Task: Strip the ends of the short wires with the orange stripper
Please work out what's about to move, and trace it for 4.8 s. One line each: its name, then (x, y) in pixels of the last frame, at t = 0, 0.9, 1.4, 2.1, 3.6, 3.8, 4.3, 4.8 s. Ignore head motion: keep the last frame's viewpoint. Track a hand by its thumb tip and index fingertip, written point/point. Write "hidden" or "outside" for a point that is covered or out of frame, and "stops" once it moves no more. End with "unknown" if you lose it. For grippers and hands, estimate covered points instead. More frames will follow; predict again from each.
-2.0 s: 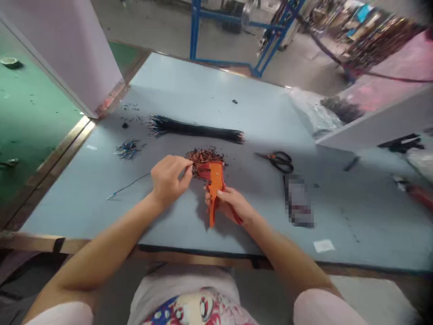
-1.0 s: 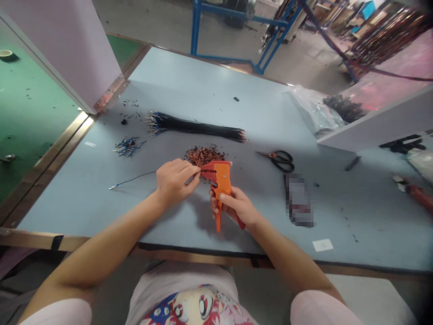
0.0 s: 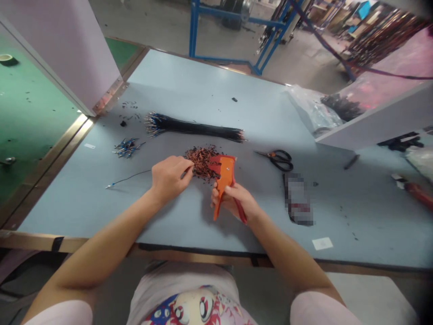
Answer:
orange wire stripper: (225, 181) (204, 205) (204, 205) (204, 205) (217, 181) (221, 181) (223, 185) (222, 188)
short black wire with blue tip: (151, 170) (173, 178) (151, 154) (166, 172) (157, 177) (166, 181) (174, 186) (174, 186)
left hand: (190, 167)/(193, 168) (207, 189)/(211, 187) (166, 151)/(170, 148) (196, 177)/(200, 175) (191, 163)/(190, 164) (200, 170)/(198, 172) (210, 183)/(211, 182) (211, 187)/(215, 186)
right hand: (225, 187)/(217, 185) (219, 190)/(218, 186) (227, 180)/(219, 177) (224, 185)/(224, 176) (227, 191)/(211, 191) (224, 186)/(212, 192) (227, 190)/(216, 199) (226, 191)/(217, 204)

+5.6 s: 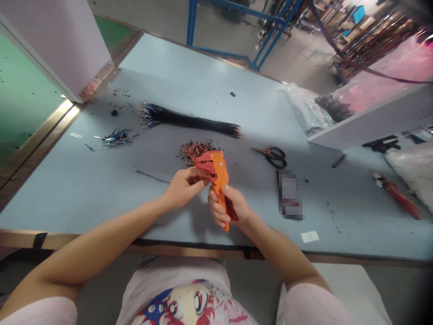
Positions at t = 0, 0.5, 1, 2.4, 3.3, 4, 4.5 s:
orange wire stripper: (220, 181) (226, 169) (223, 172) (226, 169) (225, 169) stops
short black wire with blue tip: (169, 182) (153, 172) (146, 174) (86, 185) (58, 173) (99, 150) (90, 154)
left hand: (210, 181)/(212, 179) (189, 162)/(193, 159) (184, 165)/(191, 161) (133, 174)/(137, 173) (98, 145)/(101, 146) (128, 134)/(134, 135) (121, 132)/(127, 128)
right hand: (221, 183)/(216, 199) (232, 167)/(220, 178) (225, 171)/(214, 179) (224, 174)/(215, 176) stops

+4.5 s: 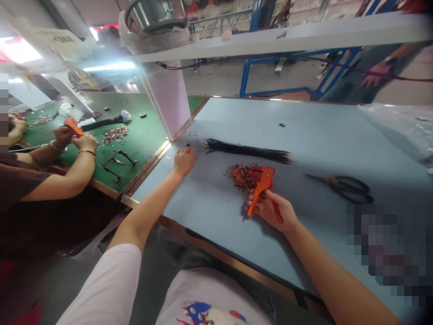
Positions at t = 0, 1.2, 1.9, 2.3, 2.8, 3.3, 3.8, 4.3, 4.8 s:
orange wire stripper: (264, 186) (250, 179) (258, 191) (259, 192) (260, 192) (279, 182) (260, 187) (266, 191) (253, 181)
short black wire with blue tip: (175, 167) (193, 182) (210, 197) (210, 198) (213, 203) (200, 192) (208, 190) (197, 181) (194, 183)
left hand: (192, 155)/(195, 153) (219, 170)/(220, 170) (245, 203)/(247, 205) (244, 204)/(248, 205) (248, 209)/(254, 202) (233, 192)/(235, 191) (238, 197)/(242, 197) (219, 171)/(222, 170) (223, 175)/(225, 176)
right hand: (265, 191)/(254, 192) (246, 190)/(242, 186) (248, 203)/(249, 200) (248, 201)/(250, 198) (249, 205)/(251, 201) (266, 194)/(271, 192) (252, 201)/(251, 196) (272, 201)/(259, 203) (257, 188)/(248, 188)

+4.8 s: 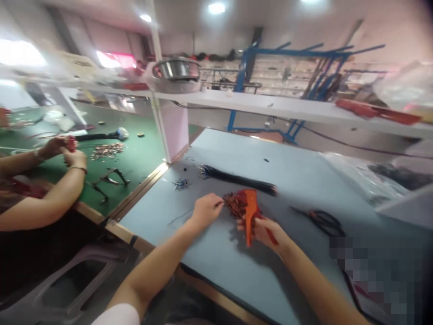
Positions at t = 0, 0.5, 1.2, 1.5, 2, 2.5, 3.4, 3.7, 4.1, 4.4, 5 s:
orange wire stripper: (252, 212) (266, 220) (262, 231) (261, 234) (263, 236) (265, 236) (265, 230) (265, 233) stops
short black wire with blue tip: (193, 210) (208, 204) (208, 207) (211, 208) (212, 210) (213, 210) (208, 208) (212, 210) stops
left hand: (223, 204)/(224, 205) (235, 207)/(235, 207) (236, 213)/(236, 214) (239, 216)/(240, 217) (240, 218)/(243, 220) (241, 219)/(242, 222) (235, 210)/(237, 210) (240, 216)/(241, 218) (241, 219)/(242, 221) stops
right hand: (256, 220)/(247, 219) (268, 222)/(254, 226) (262, 239)/(254, 239) (260, 243)/(252, 244) (261, 244)/(256, 248) (260, 244)/(261, 253) (272, 242)/(259, 240) (267, 244)/(257, 244) (264, 246)/(255, 248) (262, 244)/(257, 250) (260, 241)/(266, 252)

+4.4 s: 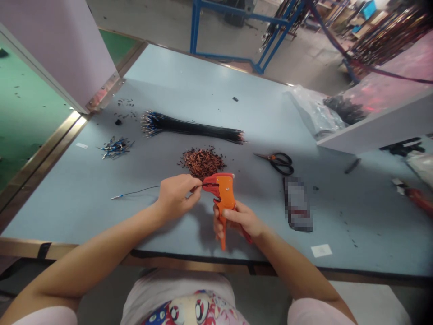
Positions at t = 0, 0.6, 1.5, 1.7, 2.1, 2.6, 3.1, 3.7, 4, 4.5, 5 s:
orange wire stripper: (227, 200) (227, 196) (199, 226) stops
short black wire with blue tip: (159, 186) (160, 187) (147, 183) (154, 184) (157, 183) (143, 178) (149, 179) (155, 182) (164, 187) (212, 169) (201, 165)
left hand: (199, 187)/(200, 189) (199, 186)/(200, 187) (190, 176)/(192, 175) (197, 189)/(200, 186) (196, 188)/(198, 188) (183, 174)/(186, 174) (189, 177)/(190, 175) (195, 186)/(198, 184) (202, 195)/(206, 193) (185, 174)/(196, 169) (180, 169)/(186, 166)
right hand: (223, 212)/(217, 216) (221, 207)/(226, 214) (199, 236)/(198, 216) (217, 197)/(213, 184) (216, 185)/(209, 184) (228, 173)/(221, 169) (222, 179)/(219, 166) (213, 191)/(212, 183) (211, 190)/(213, 193) (250, 164)/(250, 166) (243, 167)/(242, 172)

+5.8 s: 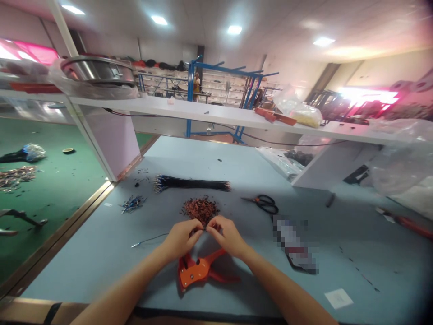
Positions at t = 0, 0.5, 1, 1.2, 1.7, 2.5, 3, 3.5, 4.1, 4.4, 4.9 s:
orange wire stripper: (204, 269) (204, 269) (204, 269) (204, 269) (201, 271) (208, 228) (209, 233) (214, 231) (214, 236) (212, 233) (212, 227)
short black wire with blue tip: (168, 234) (169, 233) (170, 231) (170, 232) (156, 231) (147, 233) (159, 230) (172, 237) (175, 240) (173, 241) (171, 237)
left hand: (201, 232)/(202, 234) (201, 233)/(204, 235) (203, 233)/(203, 236) (203, 233)/(203, 236) (186, 213)/(189, 212) (174, 202)/(175, 201) (186, 209)/(185, 210) (199, 224)/(199, 226) (204, 231)/(204, 231) (204, 231)/(204, 231) (199, 224)/(199, 227)
right hand: (208, 227)/(208, 231) (207, 229)/(207, 232) (205, 232)/(206, 233) (206, 230)/(208, 233) (211, 311)/(204, 258) (209, 238)/(202, 236) (211, 239)/(202, 241) (218, 241)/(208, 238) (216, 243)/(206, 243) (213, 235)/(205, 241) (213, 238)/(206, 230)

